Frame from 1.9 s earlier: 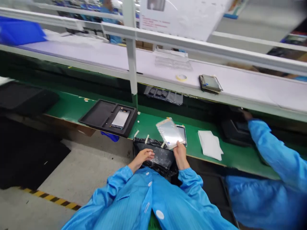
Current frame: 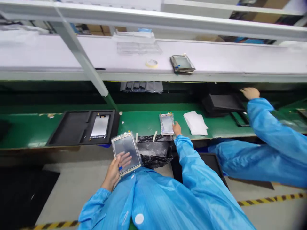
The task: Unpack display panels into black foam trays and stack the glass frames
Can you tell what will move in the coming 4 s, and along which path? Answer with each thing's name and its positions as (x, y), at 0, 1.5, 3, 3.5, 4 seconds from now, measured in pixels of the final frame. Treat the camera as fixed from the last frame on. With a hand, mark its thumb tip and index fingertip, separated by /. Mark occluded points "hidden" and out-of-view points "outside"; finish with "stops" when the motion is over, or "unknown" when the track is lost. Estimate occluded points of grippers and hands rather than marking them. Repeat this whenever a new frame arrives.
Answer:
dark-edged glass frame: (126, 153) (118, 164) (87, 172) (102, 176) (114, 160)
left hand: (121, 155)/(124, 152) (111, 174)/(117, 161) (89, 176)/(92, 171) (105, 178)/(105, 175) (114, 161)/(116, 159)

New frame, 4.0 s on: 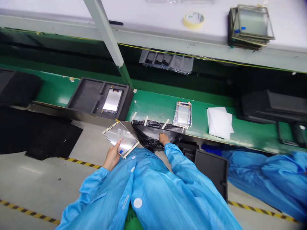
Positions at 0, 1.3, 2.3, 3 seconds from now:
dark-edged glass frame: (121, 139) hidden (255, 22) (255, 22)
gold-edged glass frame: (183, 114) (183, 114) (185, 114) (155, 140)
left hand: (121, 141)/(122, 139) (142, 142)/(142, 139) (139, 148)/(140, 145) (151, 140)/(157, 139)

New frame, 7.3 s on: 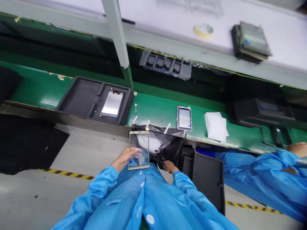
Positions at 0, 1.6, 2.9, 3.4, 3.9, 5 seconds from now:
gold-edged glass frame: (139, 149) (249, 43) hidden hidden (255, 40) (255, 40)
gold-edged glass frame: (185, 118) (185, 118) (185, 118) (185, 118) (186, 118) (199, 117)
left hand: (140, 149)/(142, 151) (190, 134)/(183, 133) (156, 141)/(155, 141) (150, 142)/(148, 142) (150, 144)/(149, 143) (178, 132)/(176, 131)
right hand: (160, 161)/(160, 159) (271, 38)/(268, 50) (186, 128)/(180, 122) unknown

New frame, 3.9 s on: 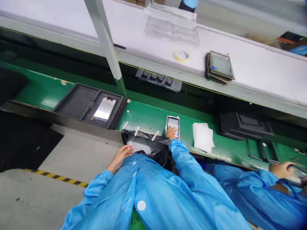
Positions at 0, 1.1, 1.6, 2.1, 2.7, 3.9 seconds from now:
gold-edged glass frame: (173, 127) (182, 126) (162, 133) (145, 137) (138, 138) (142, 152)
left hand: (131, 148)/(132, 147) (160, 138)/(159, 138) (158, 136)/(157, 137) (143, 137)/(140, 138) (137, 137)/(135, 138) (137, 149)/(141, 145)
right hand: (166, 133)/(170, 127) (187, 131)/(188, 129) (167, 137)/(168, 134) (165, 135)/(165, 136) (170, 134)/(172, 134) (138, 155)/(140, 153)

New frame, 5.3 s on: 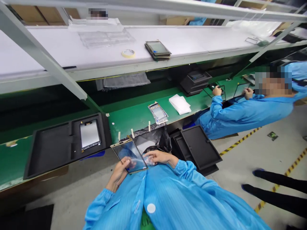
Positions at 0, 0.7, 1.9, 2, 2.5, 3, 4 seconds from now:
gold-edged glass frame: (129, 157) (107, 170) (138, 135) (138, 135) (167, 87) (164, 38) hidden
clear protective film: (148, 159) (148, 140) hidden hidden hidden hidden hidden
left hand: (130, 161)/(130, 160) (110, 172)/(113, 172) (140, 137)/(140, 138) (141, 137)/(141, 139) (156, 127)/(157, 128) (146, 133)/(147, 135) (175, 145)/(175, 146)
right hand: (151, 164)/(145, 158) (154, 137)/(152, 136) (159, 133)/(158, 133) (155, 133)/(154, 133) (180, 90)/(178, 85) (165, 33)/(174, 41) (174, 174)/(171, 172)

